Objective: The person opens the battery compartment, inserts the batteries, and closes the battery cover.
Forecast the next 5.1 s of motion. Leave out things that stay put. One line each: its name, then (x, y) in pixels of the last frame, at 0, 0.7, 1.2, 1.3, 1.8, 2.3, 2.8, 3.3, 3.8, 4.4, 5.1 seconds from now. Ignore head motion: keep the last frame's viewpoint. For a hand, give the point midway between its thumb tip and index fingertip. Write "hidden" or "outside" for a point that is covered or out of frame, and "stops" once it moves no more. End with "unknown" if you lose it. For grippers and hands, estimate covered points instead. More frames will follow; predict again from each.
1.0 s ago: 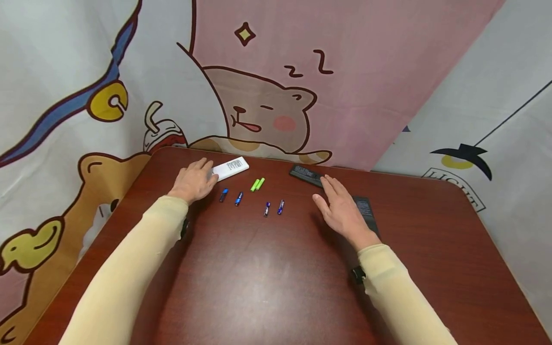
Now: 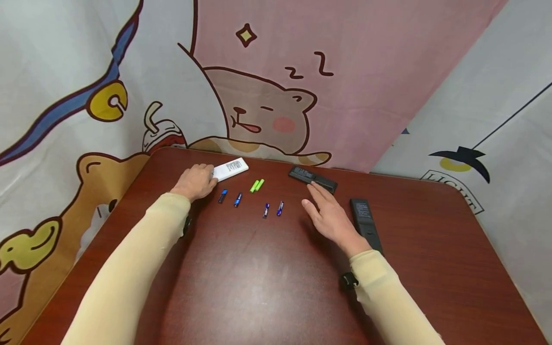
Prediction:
white remote control: (227, 171) (225, 171) (223, 171) (221, 171) (217, 170) (228, 170) (229, 170) (233, 175) (237, 182) (240, 184) (245, 184)
white battery cover: hidden hidden hidden hidden hidden (219, 191) (225, 194) (228, 198) (231, 205) (236, 207) (241, 206)
left hand: (218, 175) (220, 174) (219, 178) (218, 178) (218, 175) (228, 171) (233, 172) (237, 176) (240, 177) (242, 178) (247, 178)

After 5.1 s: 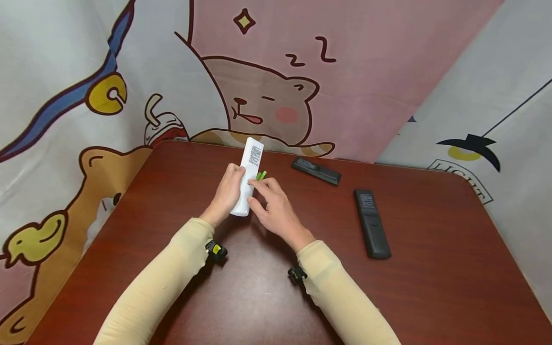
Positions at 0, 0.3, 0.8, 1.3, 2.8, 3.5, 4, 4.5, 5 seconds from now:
white remote control: (247, 176) (250, 176) (254, 176) (252, 174) (248, 173) (241, 172) (235, 171) (228, 170) (222, 169)
white battery cover: (242, 199) (245, 199) (249, 198) (248, 195) (258, 193) (272, 195) (282, 198) (292, 203) (296, 208)
left hand: (249, 171) (252, 170) (256, 169) (254, 168) (249, 167) (242, 166) (235, 165) (229, 164) (222, 163)
right hand: (254, 190) (258, 189) (261, 188) (260, 185) (271, 184) (285, 187) (295, 190) (303, 195) (307, 199)

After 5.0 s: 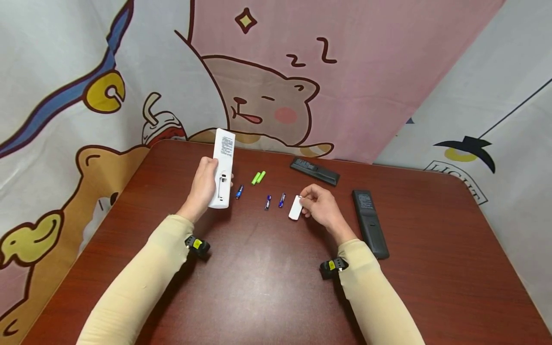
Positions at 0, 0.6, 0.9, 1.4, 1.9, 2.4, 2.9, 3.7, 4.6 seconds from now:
white remote control: (222, 169) (216, 169) (214, 168) (210, 169) (208, 169) (206, 169) stops
left hand: (222, 162) (216, 163) (214, 162) (210, 162) (206, 163) (206, 163) stops
right hand: (307, 199) (309, 200) (309, 202) (310, 202) (305, 201) (284, 199) (265, 197) (240, 192) (226, 191)

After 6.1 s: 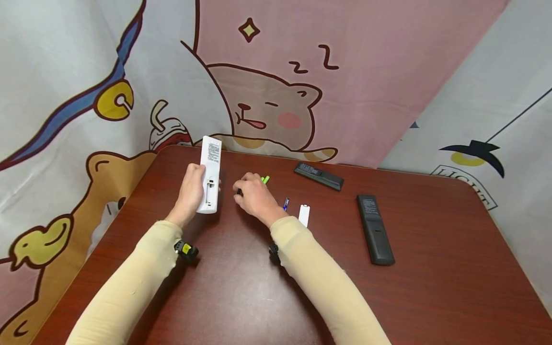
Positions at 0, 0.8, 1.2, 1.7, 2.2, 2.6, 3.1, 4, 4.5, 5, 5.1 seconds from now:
white remote control: (210, 174) (214, 176) (217, 178) (220, 177) (225, 178) (228, 178) stops
left hand: (209, 168) (213, 170) (216, 171) (220, 171) (224, 172) (228, 173) (230, 173) stops
right hand: (239, 193) (247, 188) (248, 189) (249, 187) (248, 189) (241, 191) (236, 193) stops

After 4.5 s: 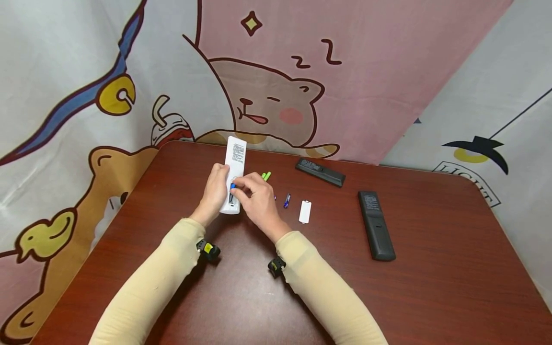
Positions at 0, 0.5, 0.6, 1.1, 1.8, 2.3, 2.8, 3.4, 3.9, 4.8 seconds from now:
right hand: (237, 186) (237, 186) (237, 186) (237, 185) (239, 186) (245, 184) (248, 187) (248, 191) (247, 194) (246, 196)

